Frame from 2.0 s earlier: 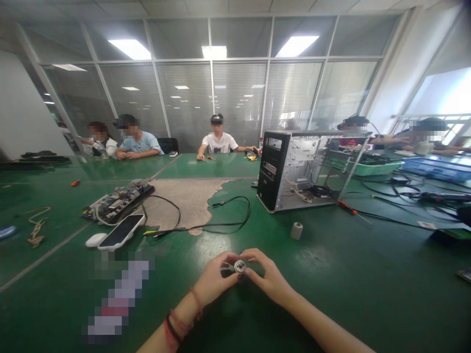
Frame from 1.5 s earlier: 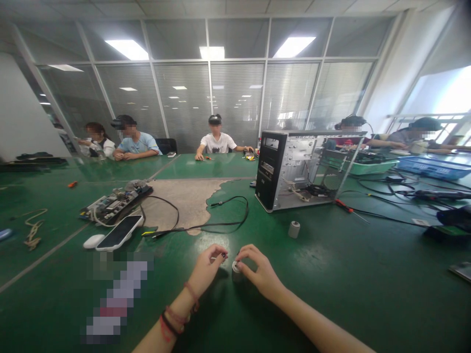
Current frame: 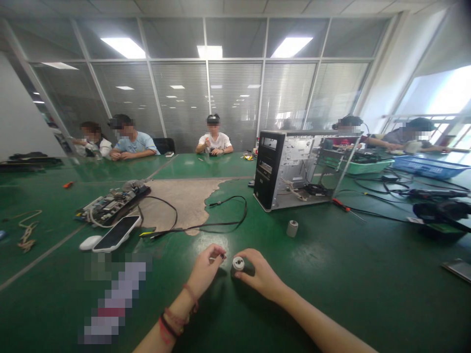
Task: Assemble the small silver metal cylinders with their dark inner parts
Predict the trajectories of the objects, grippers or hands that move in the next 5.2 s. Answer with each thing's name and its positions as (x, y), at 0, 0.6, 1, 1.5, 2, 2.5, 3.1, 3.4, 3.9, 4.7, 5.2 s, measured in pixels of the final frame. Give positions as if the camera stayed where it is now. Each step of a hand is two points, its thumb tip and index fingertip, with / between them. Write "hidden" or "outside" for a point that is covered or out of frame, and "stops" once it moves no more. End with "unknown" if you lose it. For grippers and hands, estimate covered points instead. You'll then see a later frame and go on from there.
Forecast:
silver metal cylinder: (238, 264) (305, 240) (309, 250) stops
small dark inner part: hidden (249, 268) (249, 268) (249, 268) (246, 269) (248, 267) (318, 231) (309, 241) (311, 243) (309, 245) hidden
right hand: (238, 274)/(236, 260) (305, 245)/(300, 237) (310, 255)/(305, 244) (254, 271)/(248, 262) (252, 272)/(246, 272) (253, 270)/(249, 272) (317, 233)/(317, 233) (309, 244)/(310, 246) (312, 243)/(311, 244) (309, 246)/(309, 247) (303, 222)/(303, 218)

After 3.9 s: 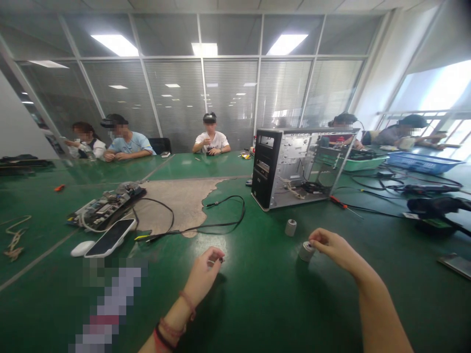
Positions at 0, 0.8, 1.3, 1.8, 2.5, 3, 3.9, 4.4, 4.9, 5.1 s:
silver metal cylinder: (291, 227) (291, 227) (291, 227) (290, 228) (287, 219) (239, 285) (236, 276) (239, 273) stops
left hand: (224, 259)/(225, 260) (223, 260)/(225, 260) (223, 261)/(225, 260) (222, 263)/(225, 262) (223, 267)/(227, 266) (224, 267)/(228, 266) (233, 267)/(232, 263) stops
right hand: (311, 243)/(310, 244) (307, 246)/(308, 247) (301, 222)/(301, 217) (292, 230)/(293, 220) (288, 220)/(293, 209) (236, 278)/(236, 267) (240, 264)/(235, 264) (241, 260)/(235, 269) stops

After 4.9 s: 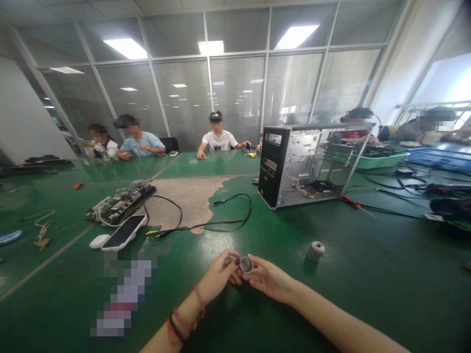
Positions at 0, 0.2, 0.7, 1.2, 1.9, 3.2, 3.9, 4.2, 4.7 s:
silver metal cylinder: (246, 266) (246, 266) (246, 265) (243, 266) (241, 265) (236, 265) (239, 264) stops
left hand: (240, 260)/(240, 259) (239, 260)/(240, 259) (241, 261)/(240, 259) (249, 282)/(241, 262) (245, 276)/(242, 261) (238, 269)/(240, 258) (240, 277)/(242, 264) (240, 279)/(245, 266) (236, 275)/(241, 260)
right hand: (248, 255)/(241, 266) (248, 255)/(241, 265) (248, 254)/(249, 255) (244, 275)/(244, 255) (250, 275)/(241, 256) (251, 278)/(241, 255) (247, 277)/(243, 253) (247, 273)/(241, 256) (244, 266)/(240, 260)

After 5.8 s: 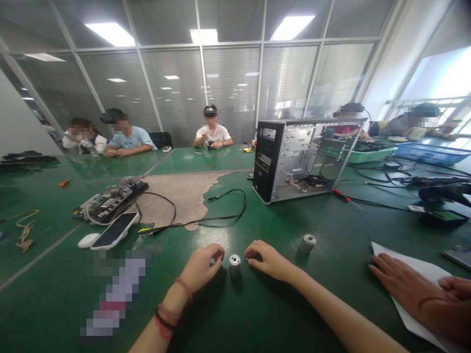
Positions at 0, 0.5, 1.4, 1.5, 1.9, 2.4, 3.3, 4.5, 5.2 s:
silver metal cylinder: (235, 265) (234, 265) (296, 230) stops
small dark inner part: (247, 259) (247, 259) (247, 260) (247, 260) (247, 260) (245, 261) (300, 216) (297, 227) hidden
right hand: (250, 261)/(247, 259) (237, 274)/(233, 258) (295, 227)/(296, 224) (295, 229)/(297, 226) (289, 219)/(288, 213) (248, 268)/(245, 263) (302, 218)/(301, 217) (298, 228)/(298, 226) (308, 243)/(307, 238)

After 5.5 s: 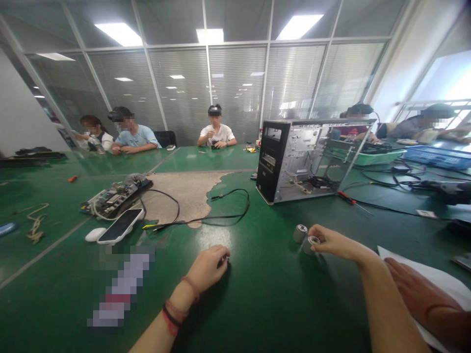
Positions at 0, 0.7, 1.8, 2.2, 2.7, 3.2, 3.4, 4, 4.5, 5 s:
silver metal cylinder: (311, 244) (257, 244) (238, 254) (238, 259) stops
left hand: (226, 260)/(231, 261) (226, 256)/(231, 255) (240, 266)/(238, 252) (239, 264)/(236, 252) (237, 260)/(235, 256) (235, 253)/(237, 261) (235, 251)/(237, 262) (235, 249)/(236, 261) (236, 254)/(241, 264) (240, 261)/(238, 257)
right hand: (312, 247)/(311, 239) (262, 248)/(261, 233) (242, 269)/(237, 248) (244, 276)/(239, 244) (244, 272)/(238, 245) (244, 263)/(236, 252) (246, 259)/(236, 253) (245, 260)/(235, 254) (243, 264)/(239, 252) (241, 275)/(237, 247)

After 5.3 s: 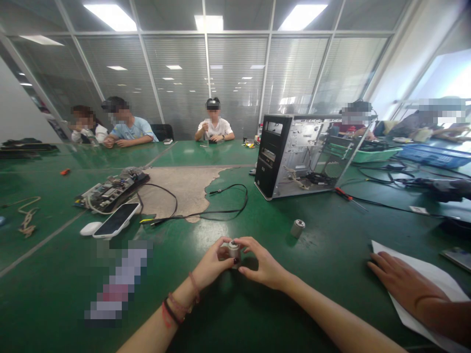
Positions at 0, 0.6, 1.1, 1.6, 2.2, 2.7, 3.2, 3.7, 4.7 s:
silver metal cylinder: (234, 251) (233, 252) (236, 256) (235, 257) (235, 257) (236, 256) (236, 258) (236, 257) (300, 241)
left hand: (240, 262)/(235, 247) (236, 259)/(238, 248) (236, 266)/(241, 251) (235, 269)/(240, 252) (232, 267)/(240, 257) (232, 267)/(240, 258) (223, 261)/(231, 250) (222, 251)/(227, 249) (222, 252)/(227, 250)
right hand: (243, 271)/(235, 243) (245, 269)/(236, 244) (244, 262)/(238, 245) (241, 258)/(236, 253) (241, 251)/(239, 251) (251, 258)/(249, 259) (250, 254)/(244, 245) (237, 267)/(232, 250) (301, 243)/(298, 237)

